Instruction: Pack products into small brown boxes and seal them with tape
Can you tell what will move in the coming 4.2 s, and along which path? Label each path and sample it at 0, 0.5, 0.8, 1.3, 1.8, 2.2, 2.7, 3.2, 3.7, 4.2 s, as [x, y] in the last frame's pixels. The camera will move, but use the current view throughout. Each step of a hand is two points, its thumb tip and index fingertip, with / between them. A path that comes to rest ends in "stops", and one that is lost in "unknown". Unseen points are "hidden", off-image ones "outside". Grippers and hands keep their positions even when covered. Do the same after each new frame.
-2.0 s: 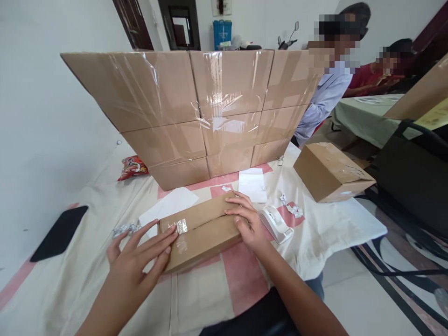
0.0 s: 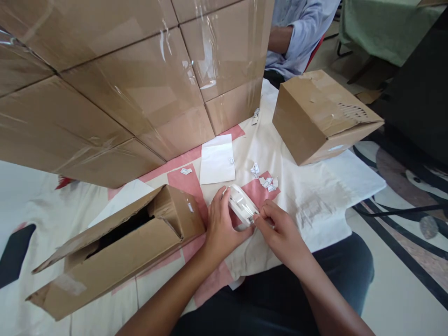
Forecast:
small brown cardboard box: [119, 250] [119, 250] [119, 250] [119, 250] [119, 250] [119, 250] [119, 250] [119, 250] [123, 240] [132, 235]
strip of clear tape: hidden hidden hidden hidden hidden [231, 260] [181, 258] [127, 255] [68, 253] [88, 244]
left hand: [250, 222]/[229, 189] [252, 222]/[230, 188] [253, 222]/[230, 188] [255, 221]/[231, 188] [254, 222]/[231, 188] [218, 257]/[224, 231] outside outside [52, 287]/[44, 283] [78, 267]/[75, 244]
right hand: [256, 214]/[266, 229] [254, 220]/[270, 235] [252, 220]/[269, 236] [252, 220]/[265, 235] [257, 223]/[270, 239] [240, 259]/[245, 264] outside outside/[53, 317] [90, 274]/[100, 232] [87, 275]/[100, 231]

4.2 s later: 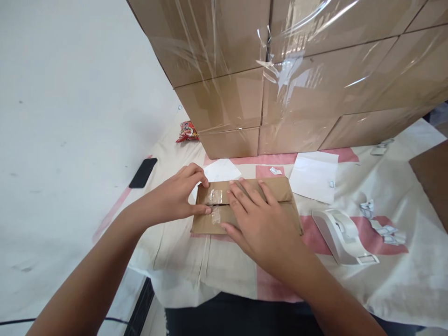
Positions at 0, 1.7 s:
right hand: [223, 220]/[228, 192] [346, 197]/[326, 193]

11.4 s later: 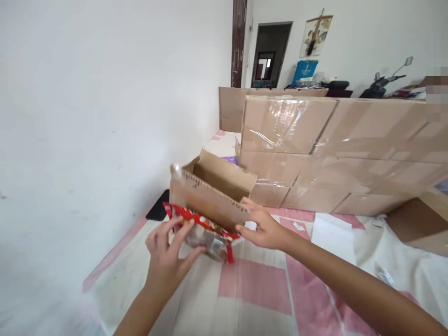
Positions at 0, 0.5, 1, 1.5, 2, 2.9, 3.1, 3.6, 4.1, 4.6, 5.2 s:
small brown box with black markings: [212, 194] [317, 297] outside outside outside outside outside outside outside [281, 311] [300, 299]
red snack packet: [202, 234] outside [271, 260] [311, 276] [285, 279] outside outside outside outside outside hidden
left hand: [199, 240]/[191, 222] outside outside [348, 312]/[325, 276] [307, 309]/[276, 277] outside/[267, 306] outside/[252, 292] outside/[260, 288] outside/[224, 286] [247, 306]/[229, 258] [273, 297]/[278, 284]
right hand: [234, 225]/[246, 234] outside outside outside outside outside outside outside outside [341, 320]/[341, 279] [361, 313]/[342, 305]

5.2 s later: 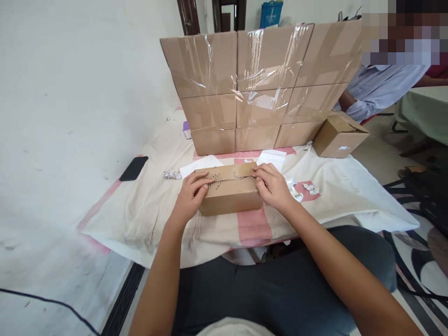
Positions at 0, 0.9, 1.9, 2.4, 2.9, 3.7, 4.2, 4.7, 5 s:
small brown box with black markings: [230, 188] [217, 186] [217, 186] [217, 186] [217, 186] [217, 186] [219, 183] stops
strip of clear tape: hidden hidden hidden hidden [305, 200] [247, 193] [202, 187] stops
left hand: [205, 185]/[213, 182] [295, 209]/[291, 181] [293, 205]/[287, 176] [294, 205]/[288, 177] [293, 205]/[286, 178] [268, 208]/[269, 211] [188, 197]/[183, 198] [201, 187]/[189, 182] [192, 178]/[184, 176]
right hand: [257, 179]/[249, 181] [298, 185]/[296, 192] [301, 199]/[317, 210] [300, 204]/[306, 210] [307, 203]/[314, 210] [282, 194]/[285, 190] [222, 188]/[219, 167] stops

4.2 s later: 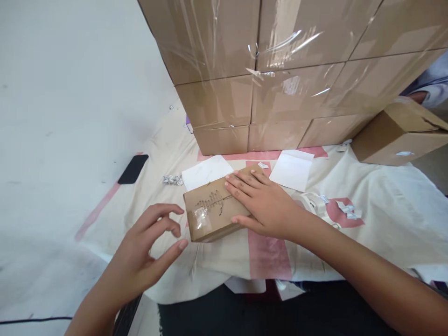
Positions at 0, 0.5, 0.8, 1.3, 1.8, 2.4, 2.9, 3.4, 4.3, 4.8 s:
small white and blue label: [263, 165] [263, 165] [263, 165] [263, 165] [263, 165] [263, 165] [269, 158] [310, 181] [339, 203] [341, 204]
strip of clear tape: [202, 218] [199, 217] [200, 216] [195, 212] [198, 213] [199, 208] [195, 203] [195, 203] hidden hidden
left hand: [181, 236]/[175, 238] [200, 214]/[186, 205] [188, 205]/[179, 200] [199, 211]/[191, 203] [196, 194]/[198, 186] [189, 175]/[195, 177] [188, 179]/[189, 181] unknown
right hand: [230, 217]/[226, 183] [229, 217]/[225, 185] [228, 216]/[225, 185] [228, 216]/[225, 186] [227, 214]/[225, 184] [270, 157]/[264, 155] [265, 159]/[267, 157] [325, 175]/[321, 172] [358, 204]/[362, 211] [360, 204]/[361, 210]

